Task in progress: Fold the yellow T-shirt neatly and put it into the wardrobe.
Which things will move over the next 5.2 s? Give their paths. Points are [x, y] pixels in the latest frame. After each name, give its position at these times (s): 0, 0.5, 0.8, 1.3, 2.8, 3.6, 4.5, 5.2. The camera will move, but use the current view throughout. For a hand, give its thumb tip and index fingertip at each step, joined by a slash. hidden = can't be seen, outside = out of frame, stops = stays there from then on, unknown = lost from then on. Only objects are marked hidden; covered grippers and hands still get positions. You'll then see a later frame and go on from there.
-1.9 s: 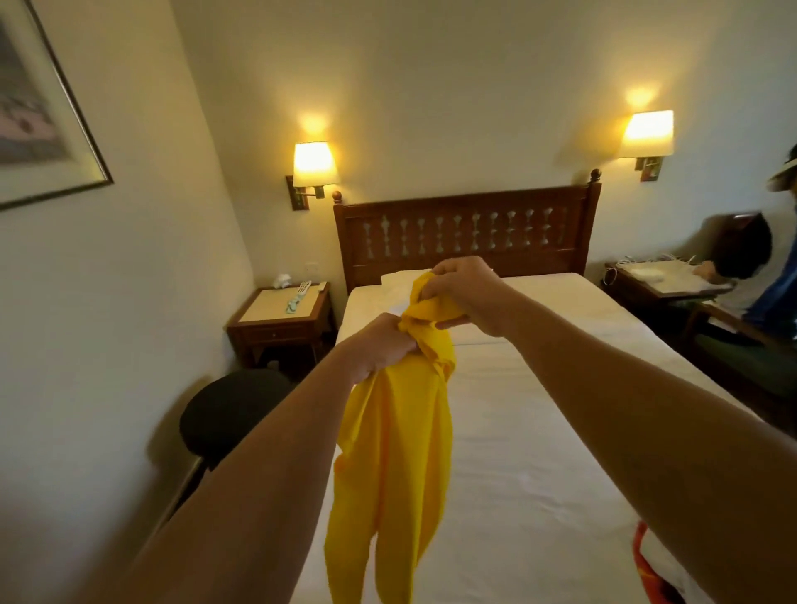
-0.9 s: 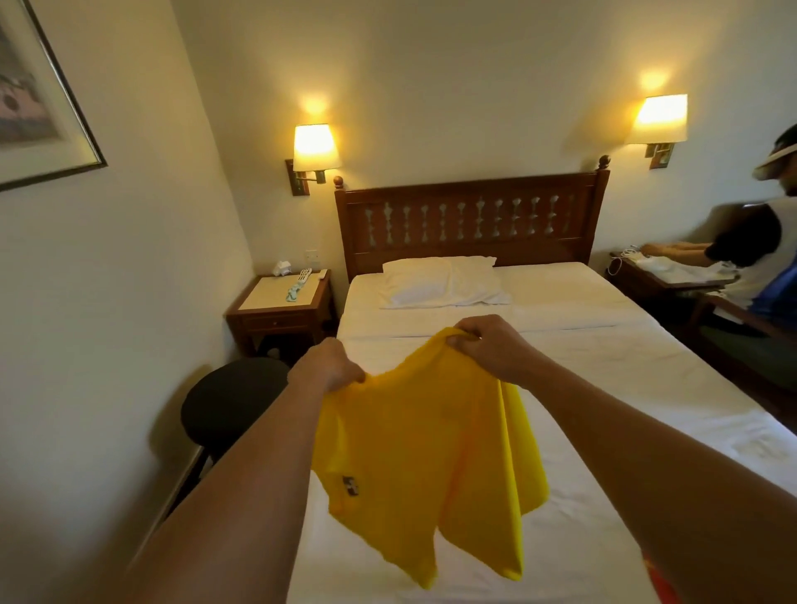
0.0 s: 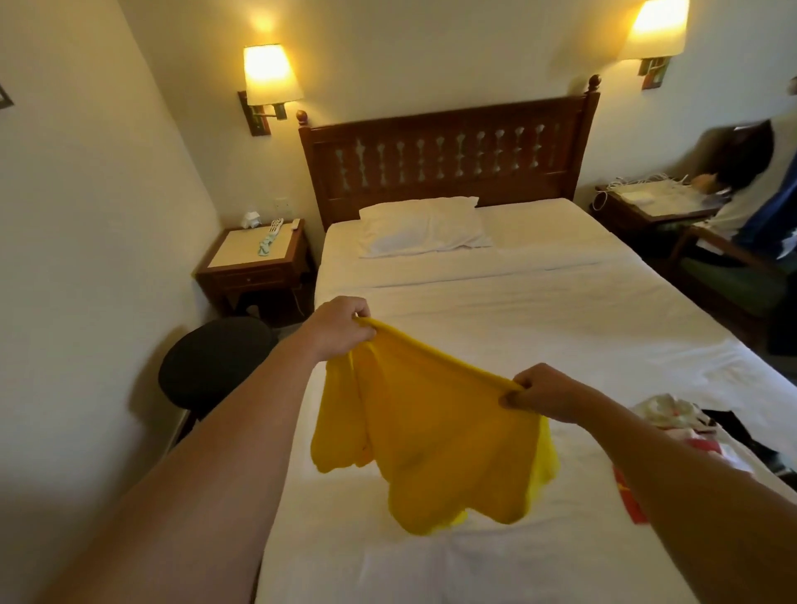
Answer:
yellow T-shirt: [430, 430] [430, 381] [433, 328] [416, 252] [440, 461] [421, 466] [407, 477] [395, 467]
left hand: [376, 329]/[366, 332] [349, 317]/[334, 319] [352, 269]/[343, 271] [333, 222]/[323, 217] [429, 595]/[431, 579] outside outside [308, 506]/[305, 521]
right hand: [501, 403]/[519, 412] [493, 340]/[519, 335] [495, 293]/[512, 292] [496, 252]/[508, 257] [590, 571]/[587, 567] [396, 569]/[399, 593] outside [353, 482]/[352, 478]

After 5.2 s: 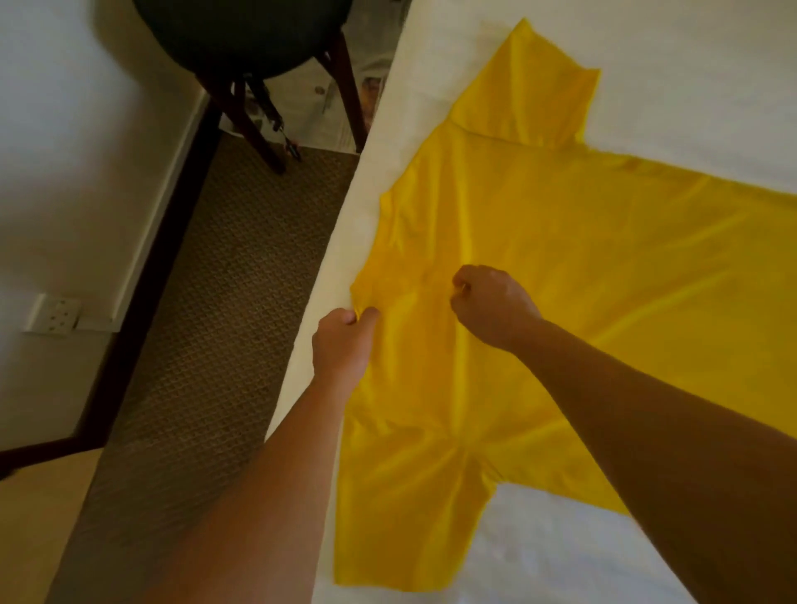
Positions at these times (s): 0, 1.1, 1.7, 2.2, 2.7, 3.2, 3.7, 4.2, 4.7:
yellow T-shirt: [554, 305] [577, 322] [604, 324] [620, 337] [623, 303] [612, 272] [629, 271] [617, 274] [617, 278]
left hand: [372, 308]/[363, 334] [459, 420]/[451, 387] [475, 487]/[492, 467] [473, 481]/[494, 477] [508, 353]/[516, 363] [535, 279]/[536, 291] [609, 345]/[592, 305] [630, 377]/[602, 323] [491, 375]/[479, 380]
right hand: [458, 295]/[455, 285] [553, 421]/[554, 396] outside/[790, 559] outside/[780, 547] outside outside [755, 382]/[765, 348] [768, 403]/[789, 365] [588, 370]/[582, 349]

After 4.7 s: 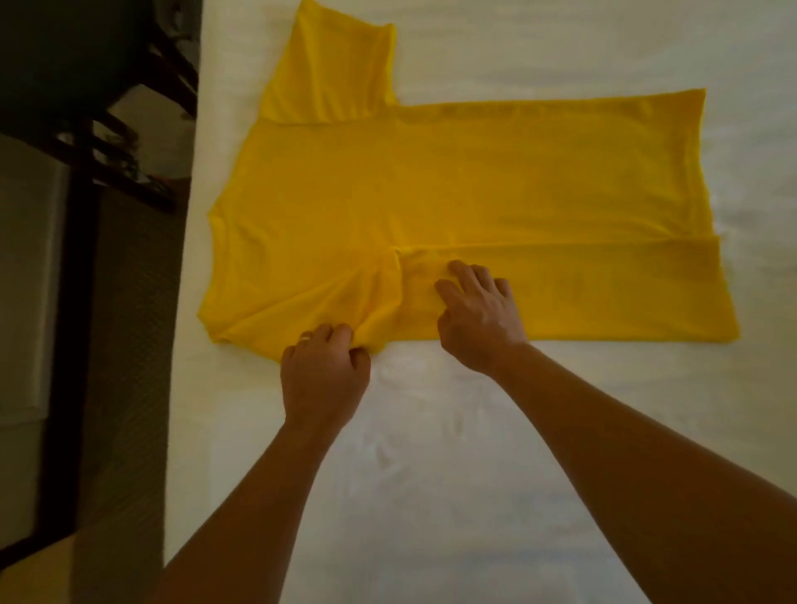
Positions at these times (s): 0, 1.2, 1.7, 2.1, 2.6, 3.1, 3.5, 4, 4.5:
yellow T-shirt: [448, 224] [410, 214] [377, 209] [383, 192] [409, 198] [426, 221] [421, 223] [423, 221] [432, 222]
left hand: [354, 355]/[346, 363] [241, 287]/[233, 290] [218, 312]/[214, 316] [281, 310]/[257, 280] [270, 308]/[256, 285] [246, 306]/[239, 266] [221, 314]/[228, 309] [236, 327]/[233, 323] [299, 336]/[278, 306]
right hand: [454, 320]/[449, 301] [332, 218]/[329, 206] [285, 201]/[289, 172] [302, 188]/[278, 164] [331, 185]/[328, 166] [417, 313]/[406, 305] [416, 320]/[415, 317] [419, 329]/[424, 325] [406, 325]/[423, 290]

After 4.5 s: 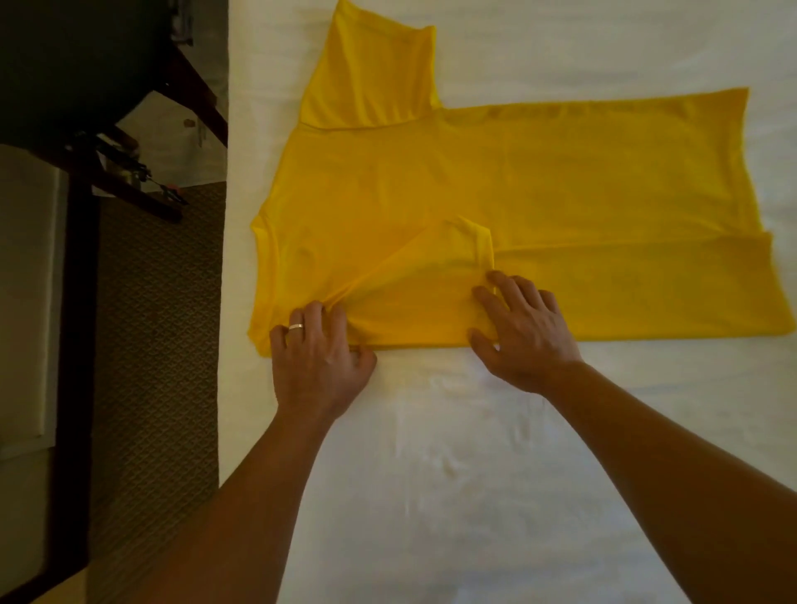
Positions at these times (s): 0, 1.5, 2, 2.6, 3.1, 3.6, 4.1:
yellow T-shirt: [496, 227] [535, 321] [525, 312] [533, 314] [544, 356] [549, 366] [499, 358]
left hand: [358, 348]/[333, 318] [462, 436]/[425, 414] [493, 251]/[483, 241] [450, 220]/[451, 206] [482, 342]/[478, 340] [523, 369]/[501, 362] [580, 353]/[550, 303]
right hand: [472, 333]/[481, 296] [717, 408]/[700, 381] [695, 237]/[684, 232] [728, 192]/[713, 182] [795, 333]/[780, 321] [782, 352]/[786, 350] [627, 342]/[628, 295]

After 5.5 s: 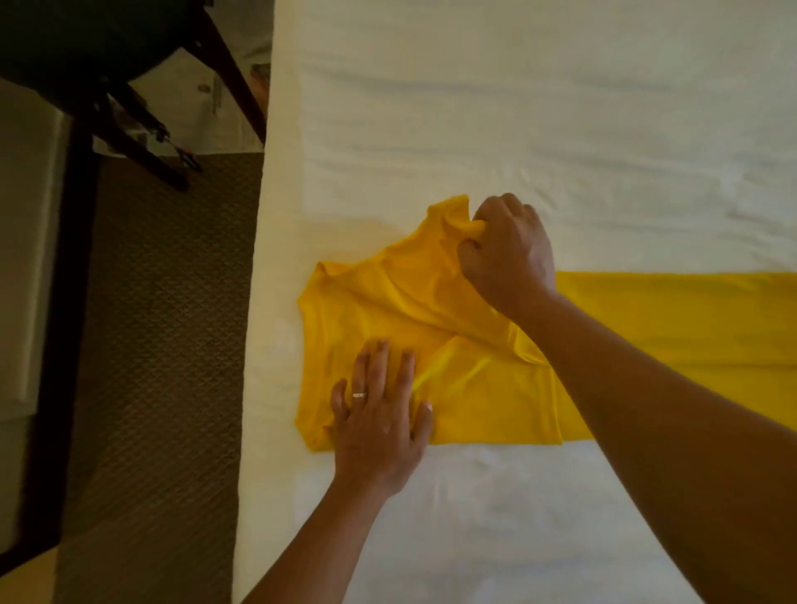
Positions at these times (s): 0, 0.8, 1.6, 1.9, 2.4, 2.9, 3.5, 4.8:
yellow T-shirt: [554, 355] [580, 373] [588, 380] [567, 362] [554, 354] [551, 362] [559, 366] [569, 354]
left hand: [427, 403]/[407, 356] [391, 456]/[385, 457] [348, 422]/[345, 437] [320, 302]/[300, 296] [328, 287]/[302, 270] [354, 335]/[340, 296] [357, 354]/[347, 315] [363, 277]/[362, 281]
right hand: [474, 236]/[480, 226] [471, 428]/[484, 443] [489, 403]/[497, 414] [474, 305]/[470, 291] [453, 316]/[465, 288] [379, 444]/[405, 430] [422, 442]/[430, 458] [534, 277]/[531, 287]

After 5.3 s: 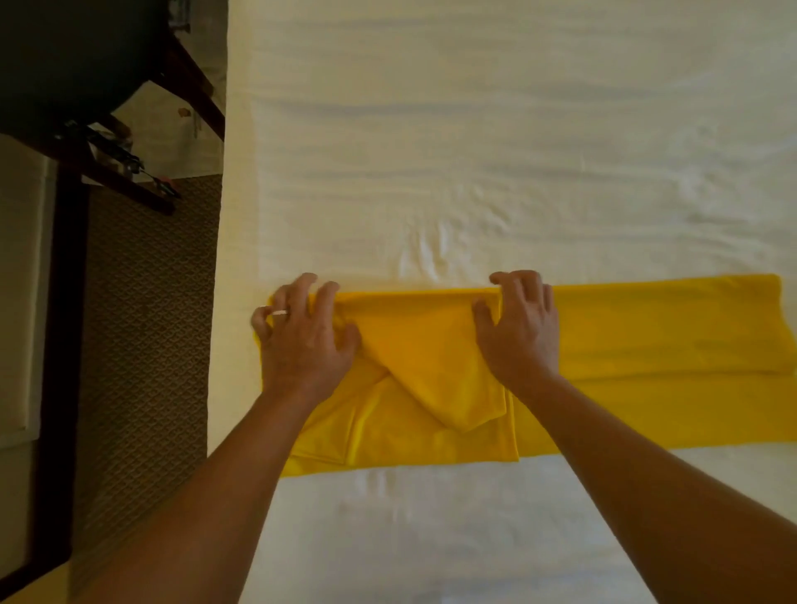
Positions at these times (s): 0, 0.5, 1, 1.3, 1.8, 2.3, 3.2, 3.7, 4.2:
yellow T-shirt: [511, 380] [544, 368] [524, 374] [538, 372] [560, 375] [525, 390] [352, 396] [364, 386] [391, 377]
left hand: [349, 328]/[332, 295] [399, 362]/[371, 317] [652, 437]/[620, 401] [765, 447]/[745, 401] outside/[791, 430] [724, 447]/[697, 436] [281, 470]/[278, 486] [280, 452]/[255, 432] [343, 360]/[310, 313]
right hand: [477, 299]/[491, 285] [447, 369]/[450, 324] [686, 324]/[683, 303] [761, 303]/[754, 272] [761, 295]/[761, 285] [658, 280]/[668, 271] [286, 298]/[292, 298] [358, 281]/[356, 295] [443, 339]/[461, 293]

